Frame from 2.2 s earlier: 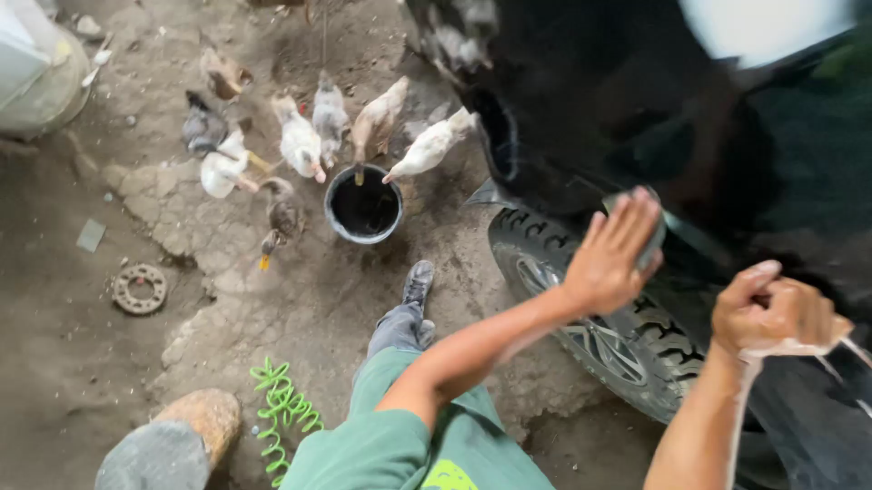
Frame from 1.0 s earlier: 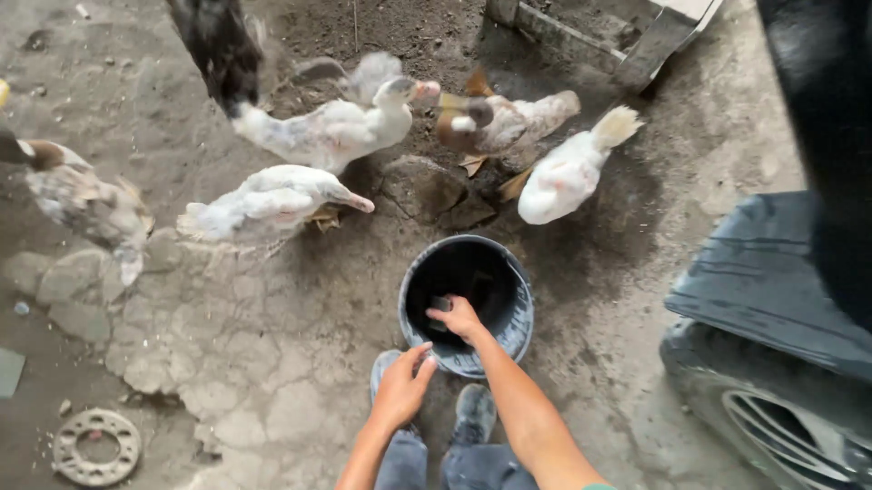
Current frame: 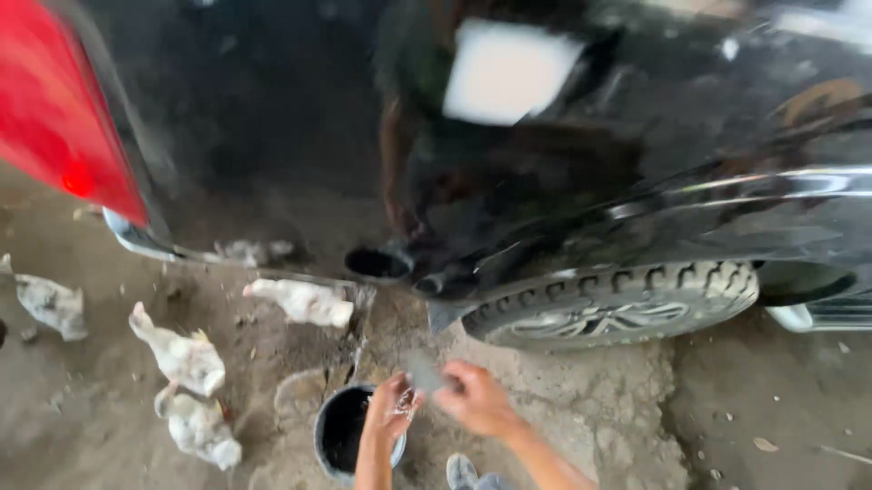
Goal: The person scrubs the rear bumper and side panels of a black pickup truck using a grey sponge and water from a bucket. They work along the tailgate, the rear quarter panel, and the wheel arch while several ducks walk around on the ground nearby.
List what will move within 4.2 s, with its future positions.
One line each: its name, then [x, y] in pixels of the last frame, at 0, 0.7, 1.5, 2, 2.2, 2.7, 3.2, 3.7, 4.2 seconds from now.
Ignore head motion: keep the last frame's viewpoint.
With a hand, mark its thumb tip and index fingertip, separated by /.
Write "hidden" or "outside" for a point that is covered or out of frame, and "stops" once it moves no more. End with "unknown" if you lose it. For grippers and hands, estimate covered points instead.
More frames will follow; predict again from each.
grey scrubbing pad: [426, 373] [540, 142] [612, 76] [681, 55] [502, 76] [515, 83] [559, 96] [518, 89] [526, 59]
left hand: [400, 373]/[408, 377] [352, 33]/outside [359, 49]/outside [354, 42]/outside [356, 43]/outside [352, 48]/outside [344, 42]/outside [344, 42]/outside [353, 49]/outside
right hand: [439, 395]/[441, 387] [509, 146]/[561, 109] [583, 76]/[654, 41] [672, 35]/[735, 35] [497, 82]/[550, 22] [514, 122]/[515, 39] [556, 132]/[580, 55] [510, 125]/[545, 45] [543, 113]/[574, 14]

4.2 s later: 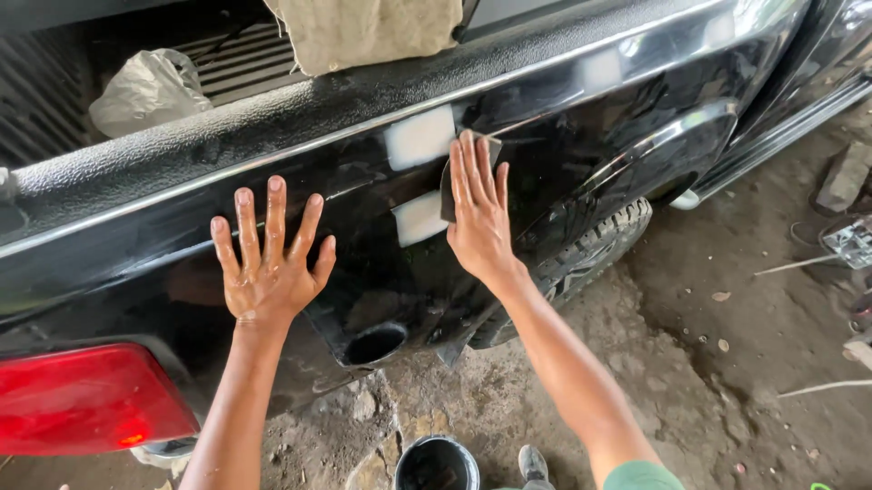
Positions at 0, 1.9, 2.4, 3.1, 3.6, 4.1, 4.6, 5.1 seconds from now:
grey scrubbing pad: [461, 174] [466, 133] [470, 127] [477, 118] [479, 112] [540, 94] [500, 95] [468, 112]
left hand: [327, 238]/[316, 191] [312, 241]/[301, 197] [233, 282]/[201, 241] [309, 228]/[296, 183] [309, 224]/[295, 177] [306, 222]/[292, 176] [306, 219]/[291, 171] [301, 216]/[286, 168]
right hand: [493, 204]/[483, 132] [469, 152]/[455, 114] unknown

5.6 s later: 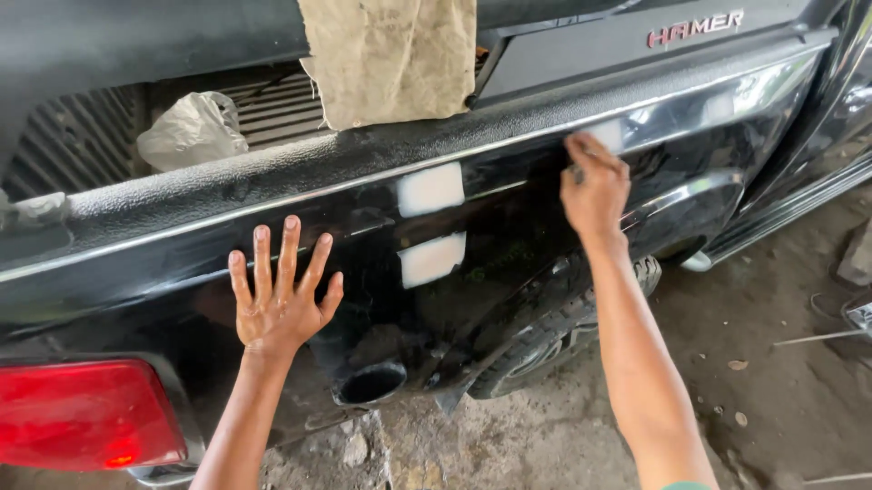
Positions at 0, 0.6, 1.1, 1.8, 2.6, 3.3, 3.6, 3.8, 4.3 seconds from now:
grey scrubbing pad: [578, 166] [482, 191] [555, 160] [553, 181] [493, 214] [528, 213] [495, 217] [519, 202] [460, 250]
right hand: [569, 169]/[566, 139] [495, 221]/[482, 165] [541, 197]/[548, 136] [529, 213]/[547, 157] [489, 246]/[511, 181] [518, 232]/[541, 186] [511, 236]/[503, 189] [509, 229]/[538, 173] [478, 261]/[467, 218]

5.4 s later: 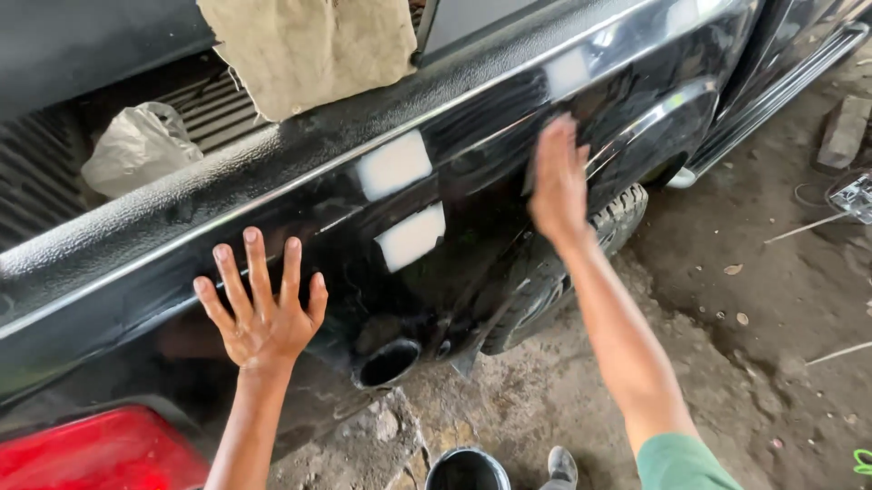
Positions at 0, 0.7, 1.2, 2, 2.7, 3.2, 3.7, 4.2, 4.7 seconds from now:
grey scrubbing pad: [538, 163] [486, 194] [524, 184] [434, 275] [435, 254] [504, 195] [579, 120] [534, 111] [428, 202]
right hand: [549, 175]/[553, 124] [490, 209]/[496, 169] [523, 208]/[546, 151] [421, 290]/[440, 245] [421, 261]/[461, 226] [483, 217]/[518, 181] [558, 134]/[596, 108] [506, 132]/[556, 100] [434, 209]/[467, 156]

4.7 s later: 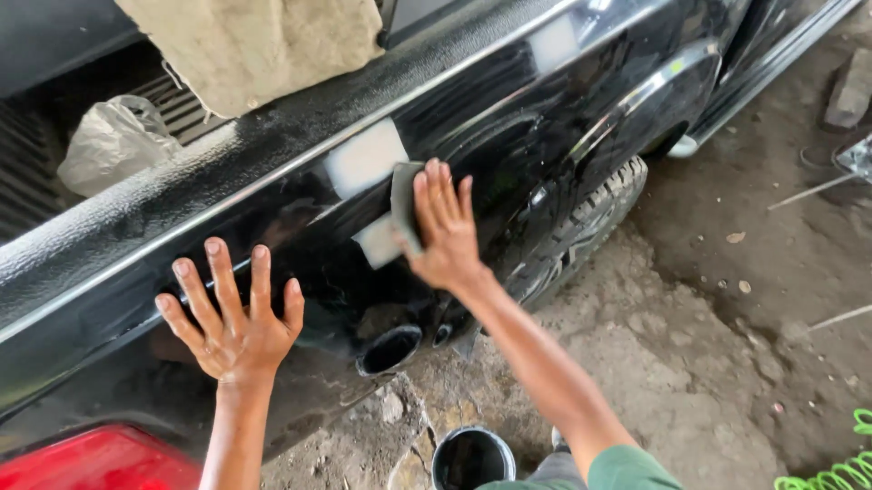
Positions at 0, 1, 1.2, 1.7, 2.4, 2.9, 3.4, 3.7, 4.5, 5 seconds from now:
grey scrubbing pad: [407, 201] [525, 168] [516, 173] [507, 200] [562, 145] [570, 126] [582, 122] [477, 243] [595, 276] [565, 217]
left hand: [289, 280]/[257, 240] [289, 271]/[258, 228] [285, 269]/[254, 229] [291, 268]/[259, 227] [289, 270]/[257, 229] [287, 273]/[253, 236] [274, 285]/[232, 243] [326, 338]/[269, 326] [629, 298]/[568, 264] [589, 211]/[548, 227]
right hand: [415, 208]/[446, 152] [499, 181]/[541, 153] [489, 189]/[529, 163] [475, 215]/[516, 189] [542, 152]/[579, 124] [550, 136]/[584, 113] [552, 145]/[587, 114] [468, 258]/[488, 213] [597, 266]/[586, 275] [622, 140]/[612, 134]

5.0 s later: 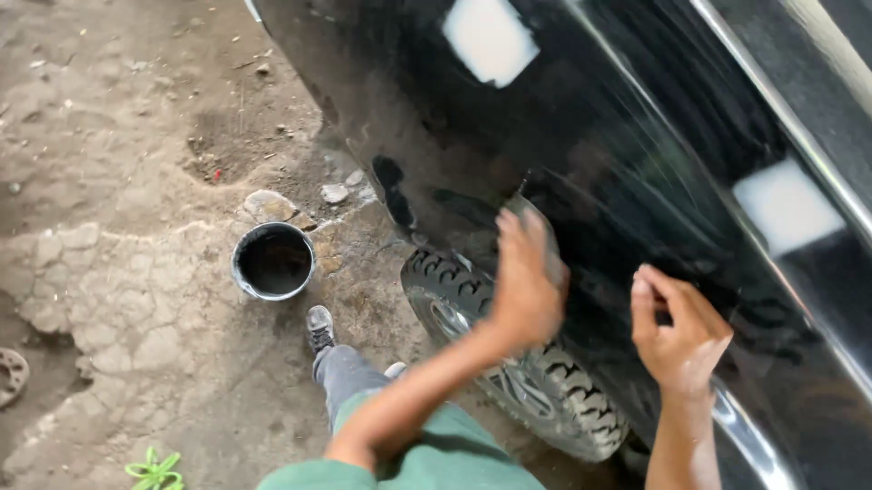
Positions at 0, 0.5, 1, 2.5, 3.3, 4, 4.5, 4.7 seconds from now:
grey scrubbing pad: [540, 238] [541, 244] [458, 183] [577, 275] [471, 192] [505, 109] [524, 107] [665, 225]
left hand: [550, 267]/[525, 219] [553, 254]/[510, 222] [485, 203]/[448, 177] [595, 303]/[558, 249] [494, 222]/[483, 201] [534, 135]/[485, 95] [572, 147]/[516, 107] [674, 269]/[647, 198]
right hand: [644, 277]/[650, 265] [641, 290]/[641, 281] [633, 300]/[634, 297] [648, 283]/[648, 279] [664, 314]/[665, 309] [667, 312]/[668, 309] [666, 309]/[669, 305] [671, 307]/[673, 300]

